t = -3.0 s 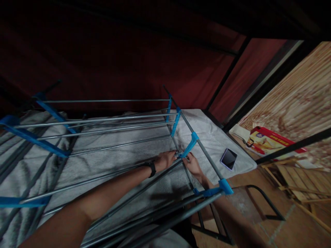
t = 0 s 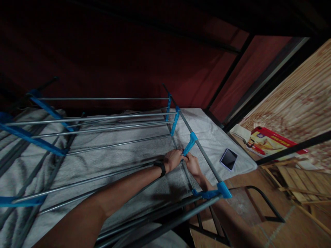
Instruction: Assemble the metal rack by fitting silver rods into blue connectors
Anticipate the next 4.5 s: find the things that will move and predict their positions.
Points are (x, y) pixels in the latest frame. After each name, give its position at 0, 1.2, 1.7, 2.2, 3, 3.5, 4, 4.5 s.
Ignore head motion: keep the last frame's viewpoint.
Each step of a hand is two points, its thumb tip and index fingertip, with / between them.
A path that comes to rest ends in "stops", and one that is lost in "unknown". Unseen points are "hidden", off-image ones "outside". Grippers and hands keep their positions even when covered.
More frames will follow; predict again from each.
silver metal rod: (103, 177) (111, 179) (81, 185) (118, 174) (91, 181) (94, 179) (97, 177) (95, 179)
right hand: (183, 156)/(180, 156) (184, 167)/(179, 160) (194, 164)/(193, 160) (200, 151)/(196, 152) (191, 155)/(190, 149) (188, 155)/(185, 151) stops

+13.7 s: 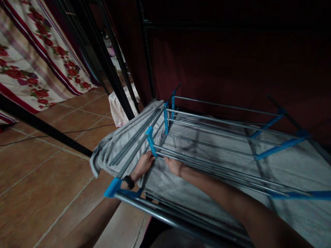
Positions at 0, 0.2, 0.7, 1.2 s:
right hand: (169, 162)/(164, 159) (167, 162)/(162, 157) (165, 162)/(157, 156) (165, 163)/(158, 157)

